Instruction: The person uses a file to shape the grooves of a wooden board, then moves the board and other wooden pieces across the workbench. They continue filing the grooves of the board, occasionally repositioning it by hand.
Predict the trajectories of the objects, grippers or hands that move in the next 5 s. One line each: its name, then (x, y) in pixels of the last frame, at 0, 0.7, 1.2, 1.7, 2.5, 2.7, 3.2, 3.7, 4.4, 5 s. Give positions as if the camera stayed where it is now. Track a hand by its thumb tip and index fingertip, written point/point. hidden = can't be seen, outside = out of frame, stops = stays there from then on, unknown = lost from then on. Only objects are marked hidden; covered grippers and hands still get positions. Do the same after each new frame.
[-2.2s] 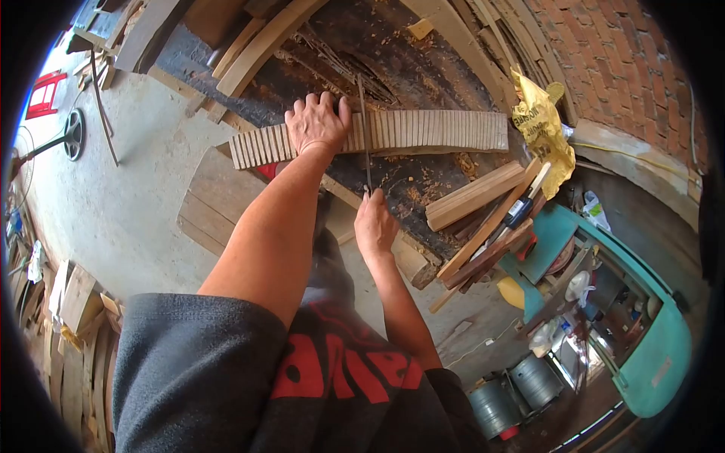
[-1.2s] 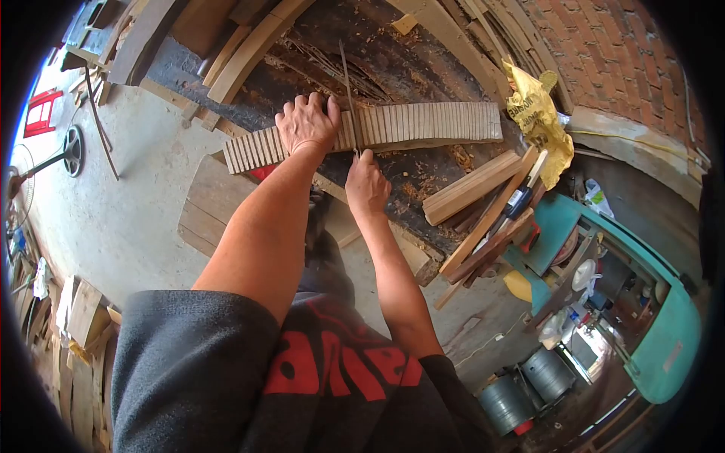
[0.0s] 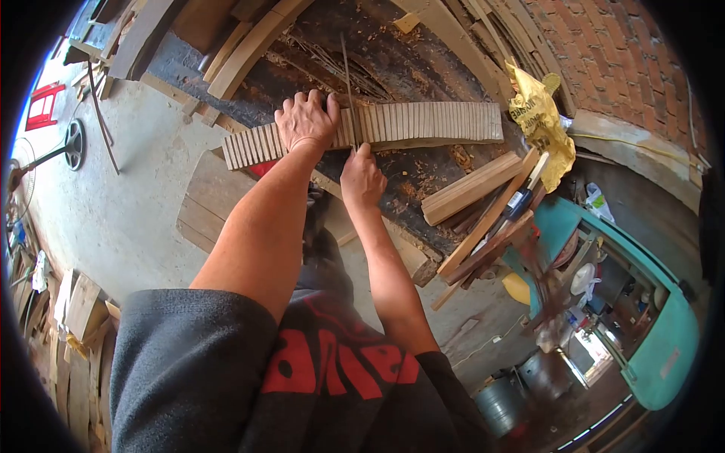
thin flat metal file: (349, 91) (358, 167) (418, 178) (454, 169) (452, 169) (418, 193) (445, 173) (451, 176) stops
curved grooved wooden board: (367, 125) (370, 126) (385, 124) (415, 121) (365, 131) stops
right hand: (354, 157)/(362, 162) (361, 221)/(367, 223) (382, 227)/(383, 226) (403, 202)/(404, 201) stops

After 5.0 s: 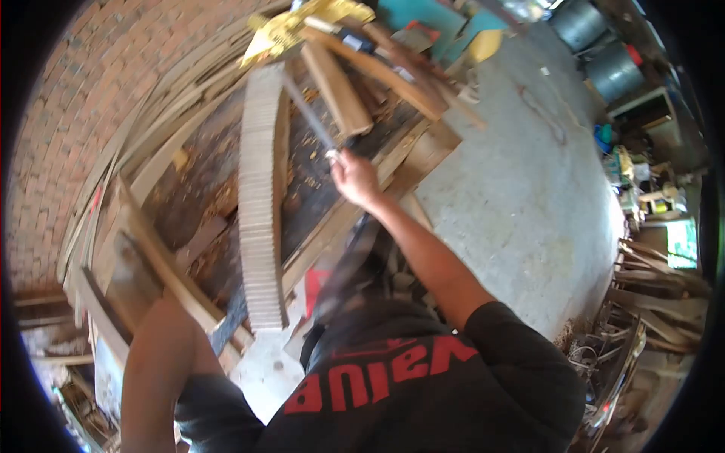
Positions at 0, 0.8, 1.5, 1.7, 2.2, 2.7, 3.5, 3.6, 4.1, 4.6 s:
thin flat metal file: (307, 112) (306, 110) (271, 170) (255, 224) (255, 229) (231, 229) (245, 229) (242, 231) (258, 229) (289, 222)
curved grooved wooden board: (256, 198) (256, 198) (256, 198) (252, 212) (256, 212) (259, 214) (259, 214) (258, 213) stops
right hand: (333, 160)/(337, 160) (332, 159)/(338, 158) (323, 212)/(328, 210) (314, 245)/(319, 238) (308, 237)/(312, 229) (291, 237)/(298, 231) (303, 237)/(307, 228) (298, 237)/(304, 228) (309, 236)/(313, 226) (345, 232)/(350, 224)

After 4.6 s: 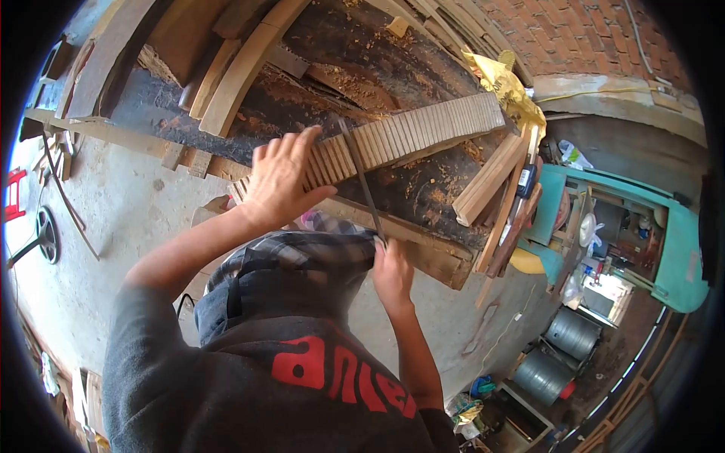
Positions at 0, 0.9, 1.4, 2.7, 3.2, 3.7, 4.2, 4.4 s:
thin flat metal file: (362, 179) (350, 169) (318, 149) (353, 204) (329, 159) (317, 133) (347, 177) (343, 184)
left hand: (325, 191)/(310, 129) (277, 198)/(255, 169) (288, 189)/(293, 187) (292, 192)/(294, 188) (290, 193)/(295, 188) (286, 191)/(293, 185) stops
right hand: (376, 245)/(385, 246) (360, 247)/(363, 248) (340, 226)/(349, 231) (359, 267)/(365, 270) (350, 231)/(358, 233) (338, 213)/(349, 215) (362, 247)/(367, 254) (363, 248)/(369, 254)

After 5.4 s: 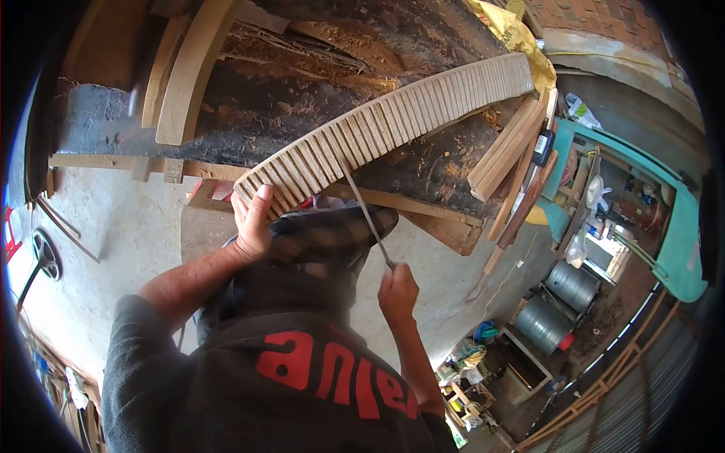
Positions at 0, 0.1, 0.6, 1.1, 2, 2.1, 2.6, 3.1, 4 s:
thin flat metal file: (360, 200) (373, 234) (351, 163) (348, 163) (382, 219) (391, 210) (423, 142) (422, 95) (400, 69)
curved grooved wooden board: (379, 125) (380, 125) (383, 122) (383, 124) (404, 115) (394, 117) (393, 145) (428, 111) (417, 113)
left hand: (262, 189)/(274, 177) (262, 189)/(275, 179) (260, 186)/(272, 177) (261, 190)/(273, 176) (263, 184)/(273, 179) (260, 187)/(265, 185) (329, 187)/(314, 156) (418, 123)/(380, 89) (406, 94)/(382, 87)
right hand: (384, 267)/(389, 267) (391, 283)/(395, 283) (376, 233)/(384, 238) (371, 229)/(379, 229) (383, 277)/(383, 281) (385, 273)/(385, 275) (410, 230)/(413, 224) (429, 174)/(434, 177) (424, 153)/(428, 155)

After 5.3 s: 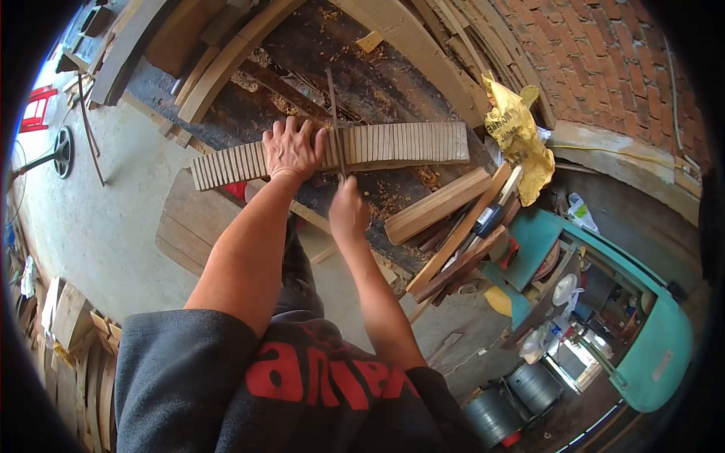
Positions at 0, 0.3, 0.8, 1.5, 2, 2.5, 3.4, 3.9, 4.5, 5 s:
thin flat metal file: (336, 122) (335, 115) (335, 116) (343, 200) (394, 182) (349, 148) (343, 129) (342, 123) (343, 128) (343, 112)
curved grooved wooden board: (333, 147) (332, 148) (334, 146) (332, 147) (333, 148) (298, 154) stops
left hand: (322, 132)/(310, 129) (322, 131)/(309, 129) (321, 131)/(310, 128) (321, 131)/(310, 126) (325, 172)/(323, 122) (307, 163)/(293, 125) (336, 147)/(314, 129) (325, 137)/(314, 128) stops
right hand: (340, 187)/(347, 190) (338, 182)/(344, 184) (339, 183)/(344, 186) (343, 255)/(348, 254) (376, 242)/(380, 246) (351, 212)/(358, 209) (342, 189)/(348, 192) (338, 184)/(344, 188) (336, 192)/(342, 196) (336, 176)/(343, 179)

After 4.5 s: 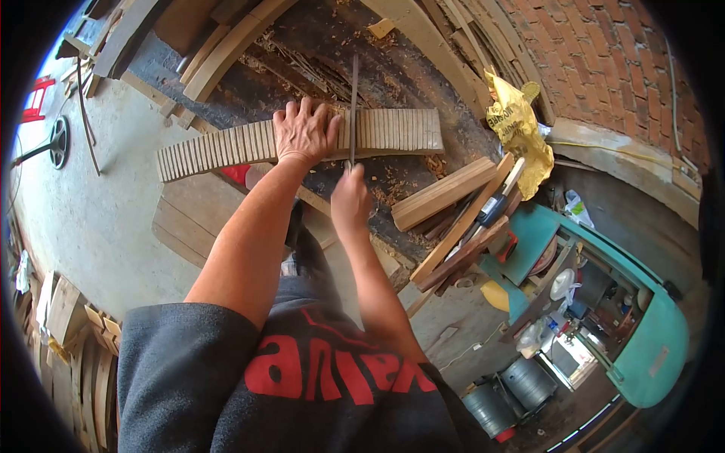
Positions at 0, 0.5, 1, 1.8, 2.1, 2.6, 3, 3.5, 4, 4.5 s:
thin flat metal file: (353, 111) (354, 95) (348, 115) (352, 124) (351, 124) (353, 109) (373, 129) (360, 111) (358, 94) (360, 109)
left hand: (337, 119)/(325, 111) (337, 118)/(323, 109) (337, 119)/(323, 110) (337, 119)/(329, 114) (340, 120)/(329, 111) (346, 121)/(329, 110) (351, 127)/(328, 107) stops
right hand: (344, 175)/(351, 179) (346, 158)/(352, 162) (342, 176)/(348, 180) (342, 183)/(349, 185) (343, 183)/(348, 187) (342, 175)/(349, 177) (362, 193)/(367, 196) (361, 174)/(367, 177) (360, 162)/(365, 164) (358, 172)/(364, 173)

